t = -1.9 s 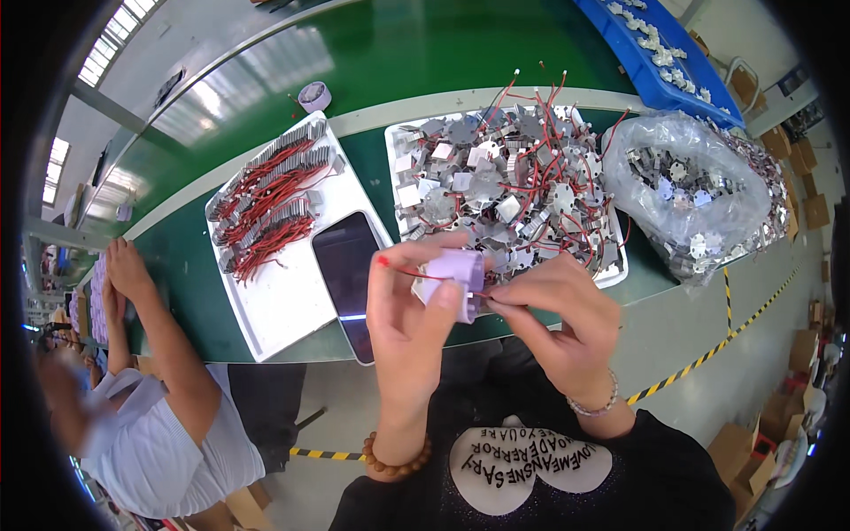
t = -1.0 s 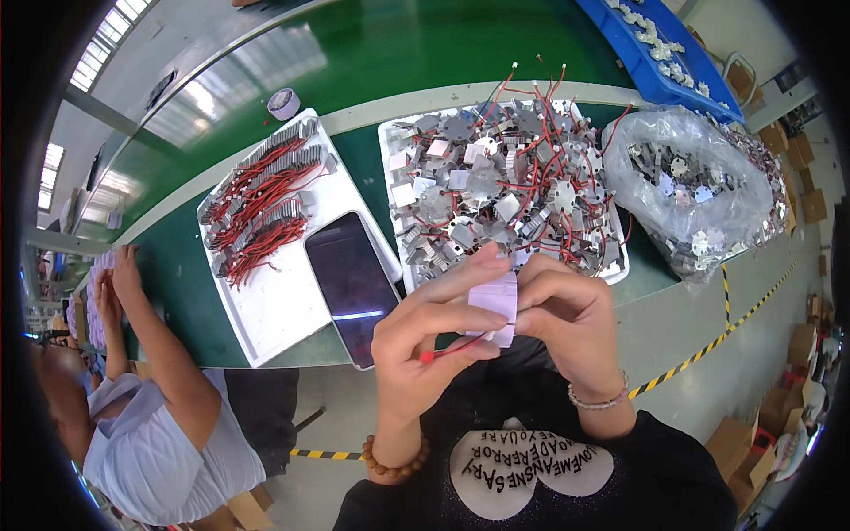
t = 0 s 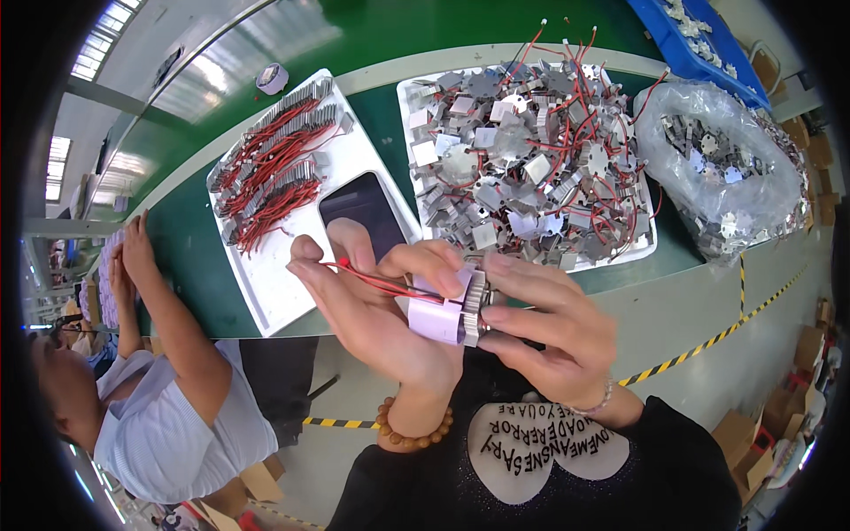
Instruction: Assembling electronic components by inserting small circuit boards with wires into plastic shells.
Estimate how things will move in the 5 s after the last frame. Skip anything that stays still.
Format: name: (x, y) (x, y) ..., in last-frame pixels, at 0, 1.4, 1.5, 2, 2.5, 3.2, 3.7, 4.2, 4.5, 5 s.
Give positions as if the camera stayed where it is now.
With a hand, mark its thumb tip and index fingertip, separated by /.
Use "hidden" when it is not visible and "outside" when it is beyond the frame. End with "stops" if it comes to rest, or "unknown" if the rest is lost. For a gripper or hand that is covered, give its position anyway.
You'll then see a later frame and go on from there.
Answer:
purple plastic shell: (444, 313) (517, 10) (533, 12) outside stops
finned metal module with red wires: (475, 305) (517, 4) (535, 6) outside stops
small wired metal component: hidden hidden hidden hidden hidden hidden (690, 218) (710, 113) hidden hidden
left hand: (289, 276)/(322, 235) (360, 238)/(334, 186) (363, 234)/(338, 180) (388, 270)/(354, 211) (367, 281)/(318, 218) (301, 227)/(269, 192) (298, 223)/(272, 187) (301, 217)/(281, 188) (287, 220)/(266, 195) (289, 222)/(266, 195)
right hand: (484, 340)/(487, 306) (523, 30)/(522, 3) (533, 24)/outside (749, 147)/(750, 143) (699, 169)/(703, 156) (661, 227)/(672, 195) (654, 193)/(649, 168) (722, 102)/(708, 94) (696, 119)/(684, 116) (688, 122)/(681, 120)

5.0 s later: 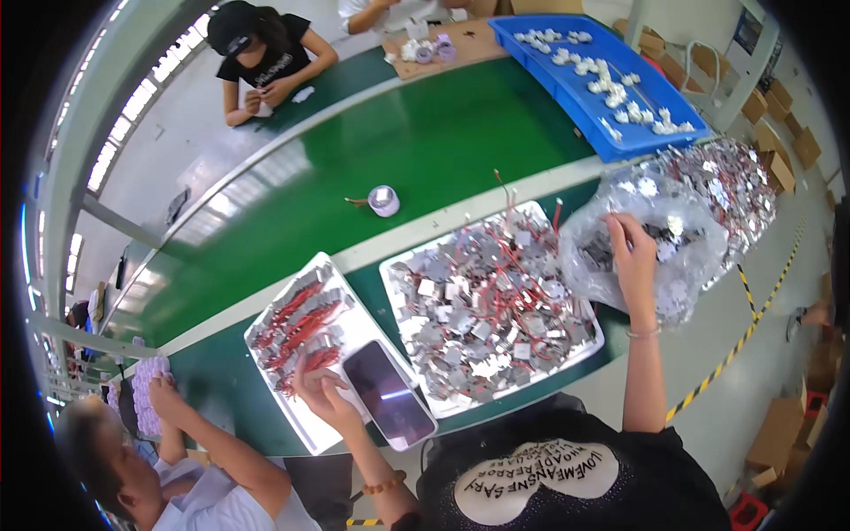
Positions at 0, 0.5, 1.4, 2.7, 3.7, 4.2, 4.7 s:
left hand: (323, 376)/(302, 356) (332, 372)/(316, 355) (329, 372)/(312, 352) (323, 374)/(309, 354) (311, 384)/(299, 359) (272, 430)/(278, 406) (274, 424)/(278, 402)
right hand: (614, 224)/(610, 222) (611, 223)/(609, 221) (606, 224)/(607, 219) (613, 219)/(606, 214) (617, 216)/(616, 210) (623, 209)/(622, 201) (624, 209)/(622, 201)

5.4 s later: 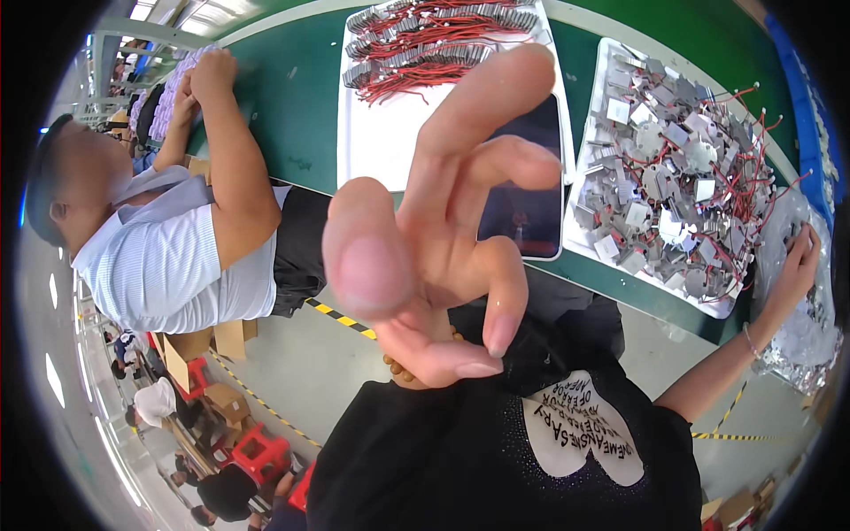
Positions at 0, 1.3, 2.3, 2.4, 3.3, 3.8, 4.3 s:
left hand: (496, 384)/(350, 318) (500, 367)/(358, 253) (633, 429)/(647, 431) (628, 416)/(639, 414) (452, 107)/(459, 77) (416, 77)/(450, 78) (408, 88)/(441, 88)

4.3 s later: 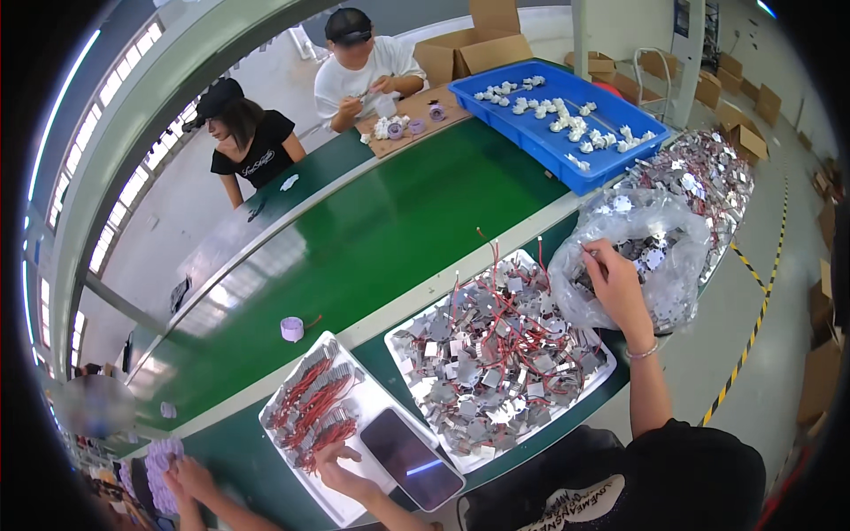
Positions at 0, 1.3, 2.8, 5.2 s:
left hand: (319, 461)/(335, 445) (339, 457)/(355, 445) (345, 449)/(360, 444) outside

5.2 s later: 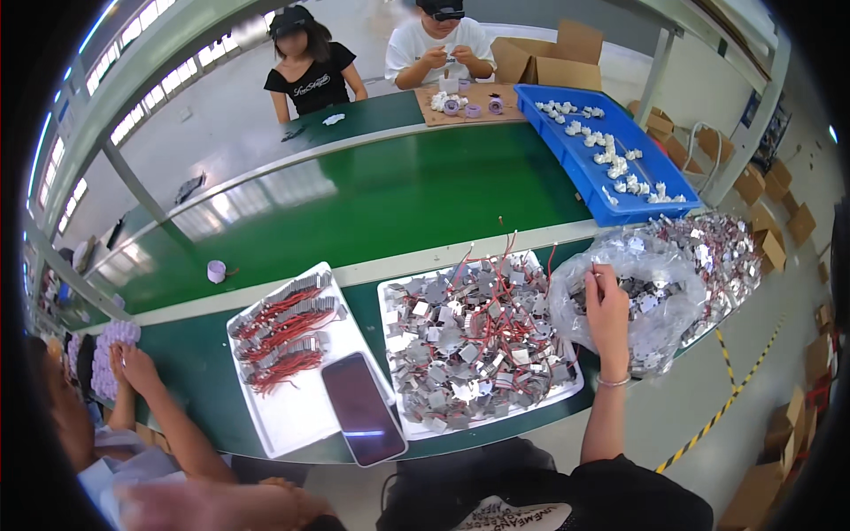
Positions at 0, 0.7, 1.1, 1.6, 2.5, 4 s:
purple plastic shell: (216, 271) (216, 271) (216, 271) (216, 271) (216, 271) (249, 350)
left hand: outside/(147, 514) (264, 343)/(258, 325) (255, 340)/(251, 320) (260, 336)/(263, 321) (267, 333)/(277, 326) (325, 384)/(298, 333)
right hand: (589, 278)/(593, 273) (592, 282)/(590, 278) (594, 282)/(596, 277) (600, 278)/(599, 274) (598, 274)/(594, 271) (645, 281)/(638, 265)

